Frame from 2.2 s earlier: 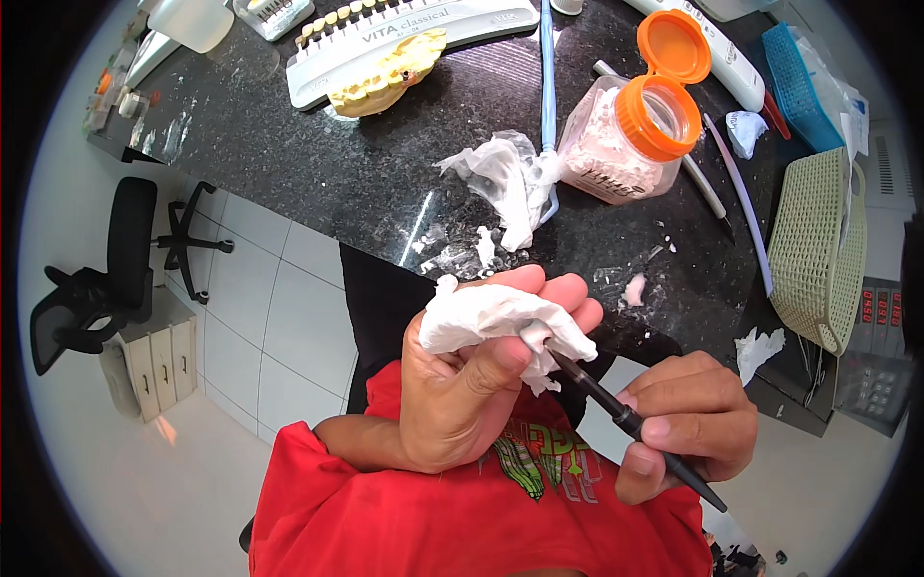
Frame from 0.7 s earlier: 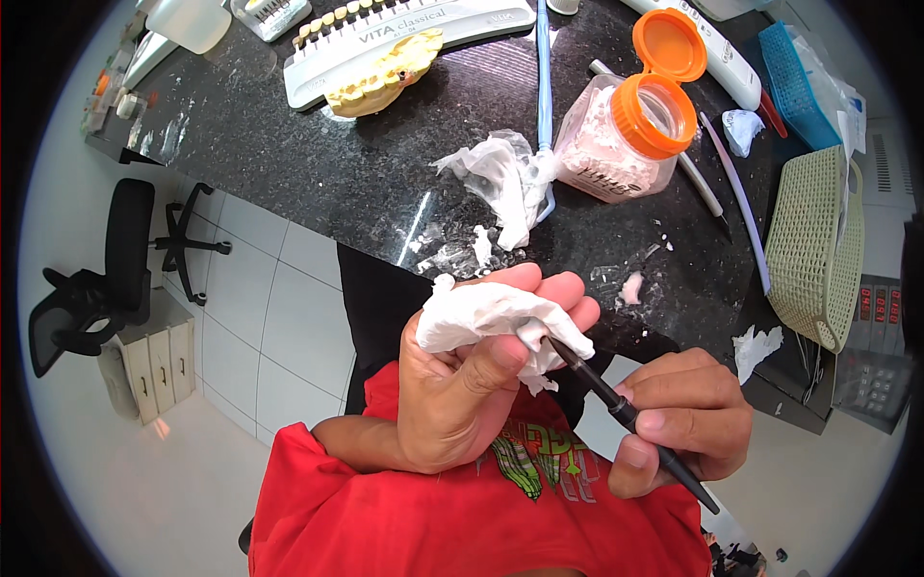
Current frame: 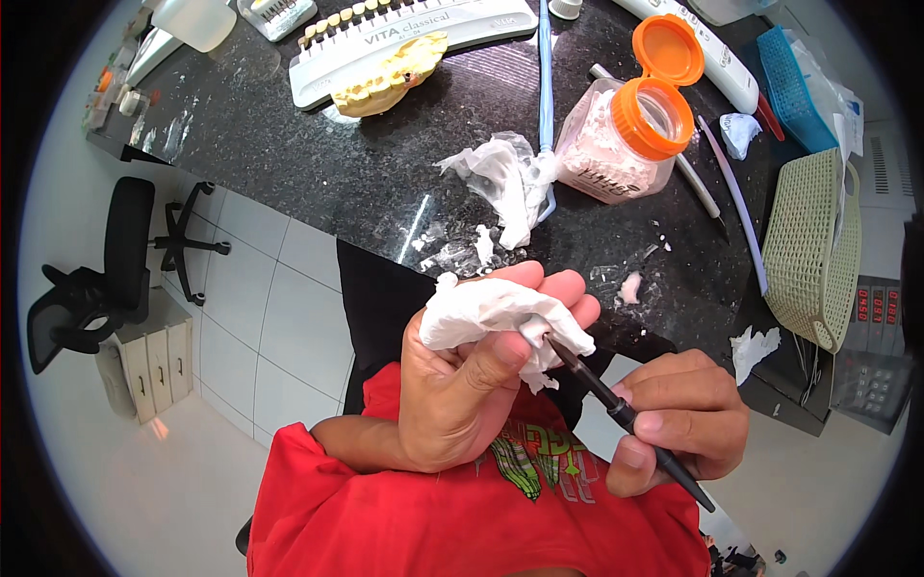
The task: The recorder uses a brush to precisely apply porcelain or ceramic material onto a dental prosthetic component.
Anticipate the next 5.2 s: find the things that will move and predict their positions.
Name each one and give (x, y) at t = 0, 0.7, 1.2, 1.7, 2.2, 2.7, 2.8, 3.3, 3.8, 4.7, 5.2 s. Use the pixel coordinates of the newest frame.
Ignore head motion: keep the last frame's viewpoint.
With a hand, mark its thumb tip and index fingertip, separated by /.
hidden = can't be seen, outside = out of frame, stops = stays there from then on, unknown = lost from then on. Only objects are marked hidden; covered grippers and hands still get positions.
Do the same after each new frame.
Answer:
black ceramic brush: (630, 421) (749, 417) (729, 369) (745, 331) (747, 329) (759, 334) (758, 333) (749, 344) (751, 339) (738, 364) (734, 363)
folded white tissue: (504, 316) (509, 312) (544, 332) (594, 310) (597, 308) (603, 314) (603, 314) (605, 313) (600, 321) (581, 330) (578, 334)
small pale blue dental crown: (534, 329) (542, 323) (581, 338) (625, 321) (632, 323) (652, 319) (653, 318) (635, 334) (637, 330) (621, 353) (624, 355)
left hand: (510, 346)/(517, 252) (517, 338)/(531, 254) (570, 349)/(562, 277) (605, 331)/(588, 265) (601, 327)/(592, 267) (608, 338)/(612, 280) (610, 339)/(613, 281) (605, 336)/(602, 272) (597, 344)/(611, 289) (599, 360)/(598, 295) (590, 354)/(600, 305)
right hand: (612, 425)/(646, 414) (721, 507)/(713, 423) (614, 387)/(674, 347) (607, 353)/(696, 321) (611, 349)/(700, 319) (644, 331)/(713, 309) (646, 333)/(718, 312) (606, 377)/(693, 318) (638, 340)/(704, 317) (607, 384)/(685, 390) (611, 369)/(683, 382)

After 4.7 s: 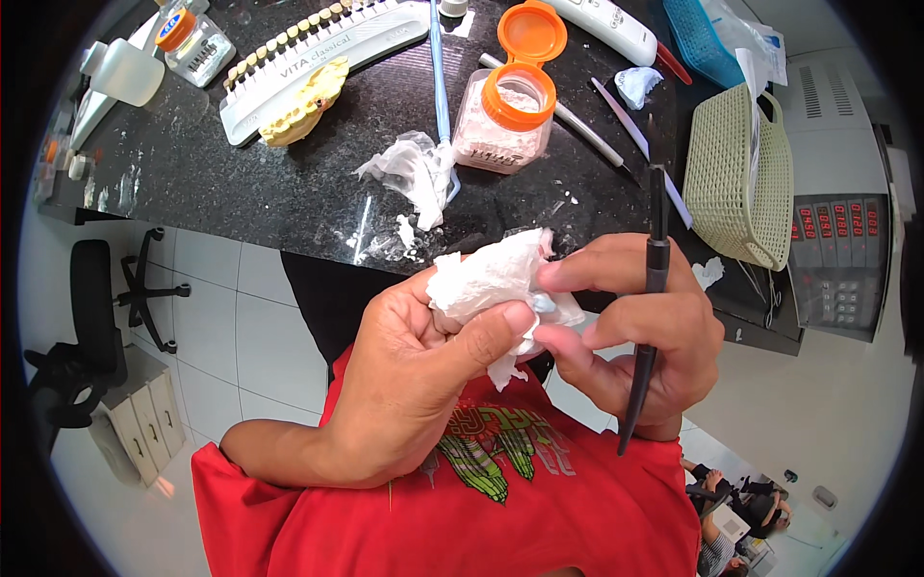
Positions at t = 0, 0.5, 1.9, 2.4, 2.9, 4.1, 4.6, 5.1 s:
black ceramic brush: (654, 291) (650, 291) (668, 302) (654, 306) (645, 292) (688, 283) (696, 308) (695, 306)
folded white tissue: (501, 288) (497, 292) (518, 327) (511, 293) (522, 318) (526, 356) (528, 348) (526, 346)
small pale blue dental crown: (541, 301) (543, 303) (561, 327) (536, 304) (533, 301) (542, 336) (544, 346) (545, 348)
left hand: (520, 310)/(518, 256) (510, 306)/(517, 264) (504, 326)/(532, 283) (496, 322)/(525, 263) (500, 302)/(541, 285) (506, 335)/(540, 316) (547, 373)/(551, 330) (546, 374)/(556, 329)
right hand: (536, 332)/(603, 322) (537, 318)/(598, 315) (550, 334)/(602, 334) (532, 324)/(591, 326) (568, 314)/(597, 309) (591, 340)/(660, 341) (599, 338)/(653, 368) (583, 348)/(652, 365)

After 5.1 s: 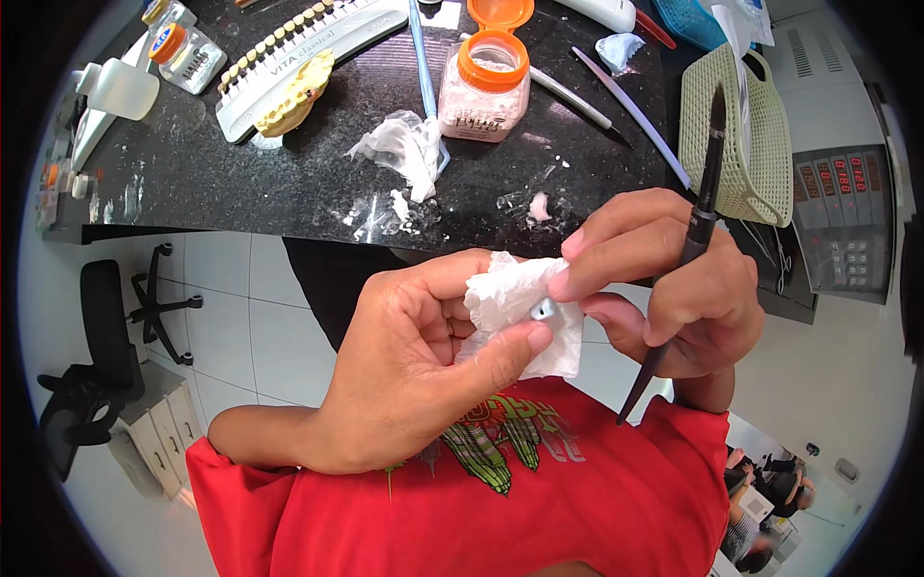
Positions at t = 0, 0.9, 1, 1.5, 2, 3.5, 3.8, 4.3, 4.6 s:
black ceramic brush: (693, 252) (695, 257) (677, 250) (674, 244) (671, 247) (664, 250) (712, 253) (709, 254) (666, 263)
folded white tissue: (523, 307) (520, 290) (515, 291) (509, 281) (502, 283) (501, 278) (502, 278) (508, 288) (522, 301)
small pale blue dental crown: (543, 309) (541, 295) (542, 296) (546, 282) (543, 285) (506, 270) (484, 267) (491, 272) (511, 292)
left hand: (546, 335)/(554, 291) (540, 324)/(540, 256) (540, 329)/(540, 258) (545, 333)/(508, 202) (542, 335)/(509, 207) (517, 296)/(519, 219) (504, 273)/(510, 212) (488, 285)/(509, 231) (503, 301)/(516, 242)
right hand: (583, 307)/(654, 316) (566, 326)/(653, 304) (555, 325)/(642, 297) (542, 314)/(625, 293) (543, 302)/(623, 299) (543, 303)/(631, 267) (659, 378)/(676, 268) (635, 363)/(665, 271) (549, 311)/(636, 251)

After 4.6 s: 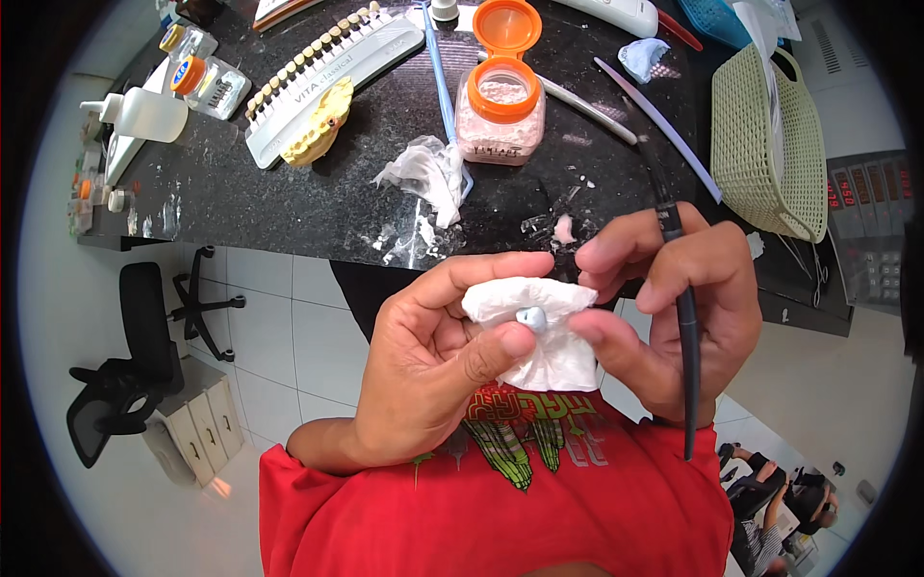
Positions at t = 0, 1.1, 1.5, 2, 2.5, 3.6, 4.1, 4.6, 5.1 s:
black ceramic brush: (684, 296) (717, 285) (764, 273) hidden hidden (550, 304) stops
folded white tissue: (540, 329) (446, 355) (380, 293) (377, 285) (357, 278) (400, 294) stops
small pale blue dental crown: (531, 319) (424, 353) (358, 293) (357, 285) (340, 279) (382, 293) stops
left hand: (522, 329)/(538, 268) (415, 359)/(408, 315) (353, 301)/(352, 271) (351, 296)/(348, 270) (335, 288)/(332, 258) (372, 305)/(369, 268) stops
right hand: (567, 340)/(654, 283) (760, 329)/(726, 197) (759, 270)/(779, 217) unknown

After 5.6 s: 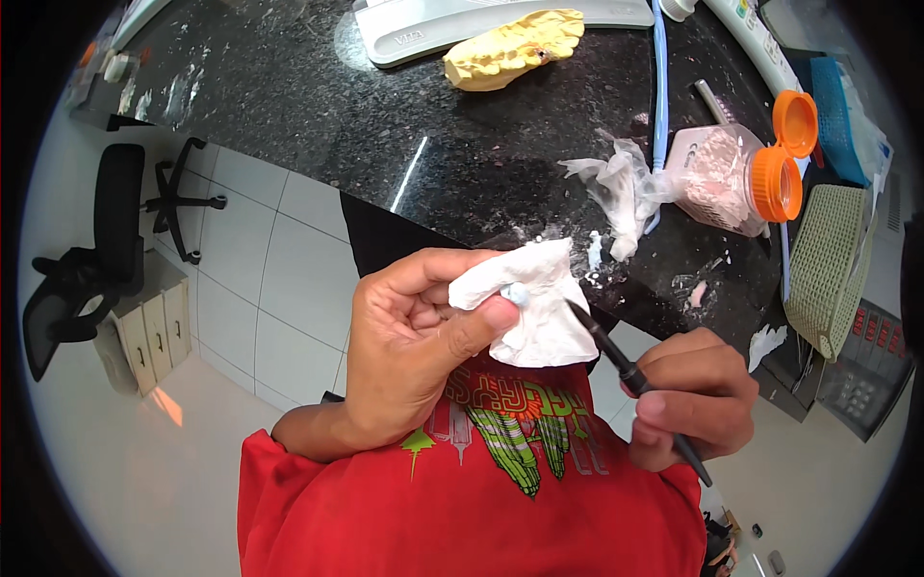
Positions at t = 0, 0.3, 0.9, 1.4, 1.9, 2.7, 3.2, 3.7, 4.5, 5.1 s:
black ceramic brush: (645, 391) (617, 392) (618, 393) (613, 394) (610, 390) stops
right hand: (624, 411)/(651, 393) (589, 409)/(626, 389) (593, 410)/(628, 391) (592, 415)/(623, 390) (586, 414)/(620, 386) (584, 419)/(618, 385) (586, 419)/(620, 388) (583, 416)/(618, 389) (577, 411)/(611, 389) (578, 418)/(614, 387)

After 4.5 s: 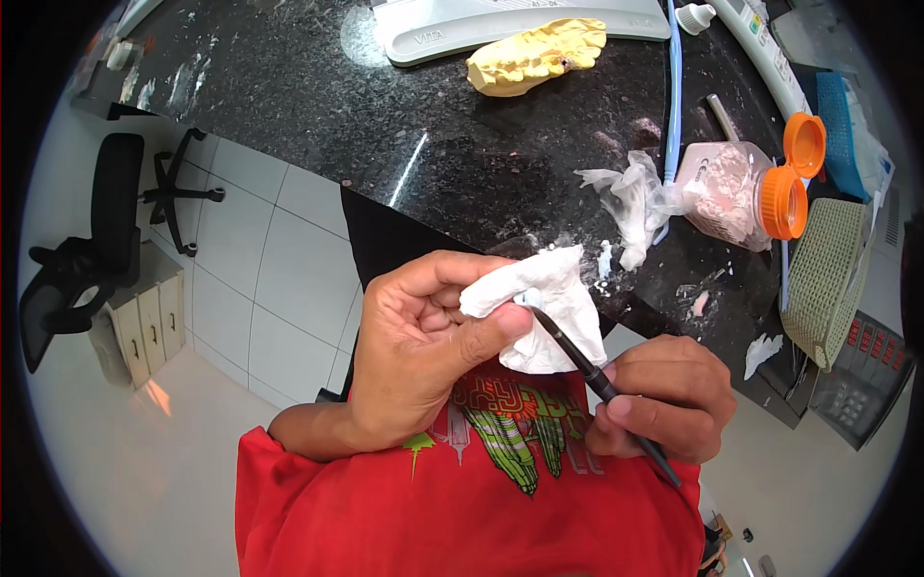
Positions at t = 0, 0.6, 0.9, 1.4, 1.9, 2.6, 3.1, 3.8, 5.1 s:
black ceramic brush: (611, 397) (611, 395) (612, 396) (609, 395) (612, 398) hidden hidden (713, 349) (626, 393)
folded white tissue: (542, 306) (540, 305) (540, 306) (539, 307) (526, 304) (509, 301) (494, 300) (531, 297) (539, 295)
small pale blue dental crown: (524, 297) (521, 295) (521, 295) (521, 296) (506, 292) (488, 287) (471, 288) (509, 283) (520, 285)

